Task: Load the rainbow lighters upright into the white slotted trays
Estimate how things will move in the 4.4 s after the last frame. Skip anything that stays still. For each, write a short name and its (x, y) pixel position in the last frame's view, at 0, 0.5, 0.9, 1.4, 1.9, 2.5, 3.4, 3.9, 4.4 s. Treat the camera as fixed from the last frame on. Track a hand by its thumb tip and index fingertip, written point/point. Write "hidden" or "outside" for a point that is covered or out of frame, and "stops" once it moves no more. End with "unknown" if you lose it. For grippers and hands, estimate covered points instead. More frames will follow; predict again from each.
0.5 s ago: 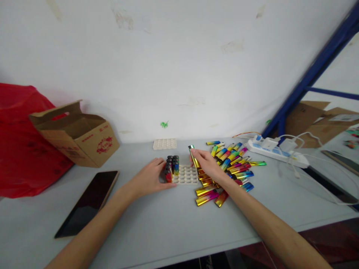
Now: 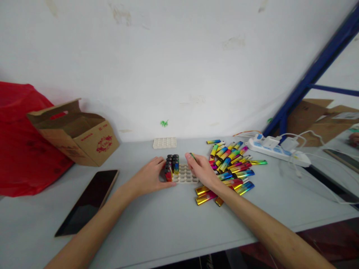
green and gold lighter: (192, 158) (192, 162) (185, 168) (180, 170) (175, 170) stops
red and gold lighter: hidden hidden hidden (196, 157) (196, 157) (196, 156) (201, 149) (200, 158) (189, 159)
right hand: (184, 153)/(192, 167) (181, 159)/(190, 169) (176, 165)/(185, 172) (174, 171)/(183, 174) (175, 170)/(184, 174) (200, 156)/(201, 157) (196, 144)/(193, 147) (195, 148)/(202, 165) (187, 153)/(184, 163)

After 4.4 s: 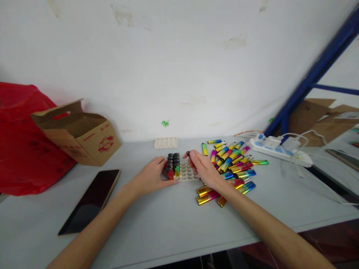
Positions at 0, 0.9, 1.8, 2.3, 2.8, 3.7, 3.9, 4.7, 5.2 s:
red and gold lighter: (190, 159) (178, 174) (174, 175) stops
green and gold lighter: (205, 149) (205, 149) (203, 151) (202, 147) (200, 152) (187, 162) (186, 160) stops
blue and gold lighter: (214, 141) (214, 141) (214, 141) (214, 141) (214, 141) (214, 141) (214, 141) (212, 142) (209, 148)
right hand: (189, 152)/(185, 163) (174, 178)/(174, 176) (202, 155)/(202, 156) (201, 151)/(198, 146) (190, 148)/(199, 162) (183, 157)/(191, 166) (185, 157)/(189, 165) (210, 147)/(208, 141) (209, 149)/(206, 148)

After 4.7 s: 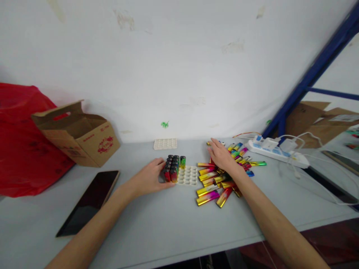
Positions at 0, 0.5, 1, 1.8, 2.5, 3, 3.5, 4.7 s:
blue and gold lighter: (211, 143) (208, 149) (203, 146) (199, 153) (193, 160) (188, 164) (186, 165) (182, 164)
right hand: (209, 148)/(207, 143) (209, 150)/(205, 149) (201, 147)/(200, 147) unknown

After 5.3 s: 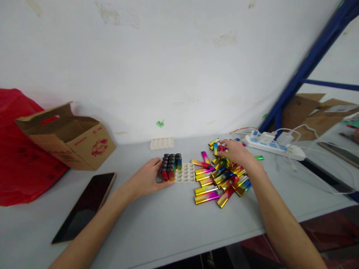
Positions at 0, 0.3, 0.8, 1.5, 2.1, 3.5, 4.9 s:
red and gold lighter: (221, 148) (219, 150) (215, 142) (192, 149) (193, 162) (179, 168) (175, 166)
left hand: (172, 183)/(168, 172) (172, 182)/(168, 172) (172, 183)/(166, 173) (172, 182)/(167, 172) (173, 182)/(168, 171) (172, 182)/(169, 172) (173, 173)/(168, 169)
right hand: (219, 153)/(219, 144) (216, 157)/(217, 148) (214, 146)/(214, 150) (188, 151)/(190, 153) (189, 152)/(195, 167) (178, 169)/(180, 167) (195, 152)/(200, 148)

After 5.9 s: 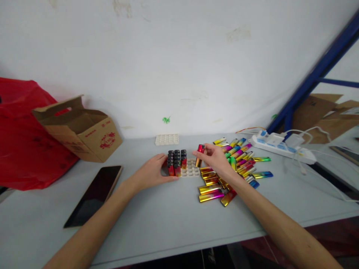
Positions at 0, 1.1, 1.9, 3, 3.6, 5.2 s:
red and gold lighter: (200, 155) (200, 154) (188, 167) (185, 166) (185, 166) hidden
blue and gold lighter: (209, 149) (209, 149) (209, 149) (210, 146) (203, 147) (185, 168)
right hand: (191, 150)/(203, 157) (199, 143)/(194, 156) (182, 168)/(187, 168) (211, 148)/(206, 142) (196, 147)/(198, 154) (184, 169)/(181, 164)

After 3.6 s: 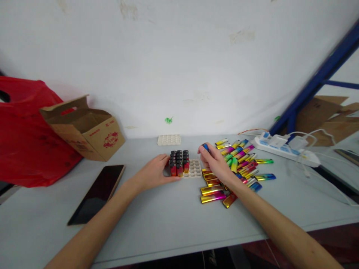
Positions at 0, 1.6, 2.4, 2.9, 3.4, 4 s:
blue and gold lighter: (206, 148) (187, 169) (186, 172) stops
magenta and gold lighter: (209, 157) (209, 157) (204, 151) (209, 144) (207, 154) (197, 158)
right hand: (198, 147)/(200, 154) (186, 169)/(183, 164) (198, 153)/(196, 151) (204, 146)/(204, 148) (197, 150)/(207, 161) (191, 153)/(199, 162)

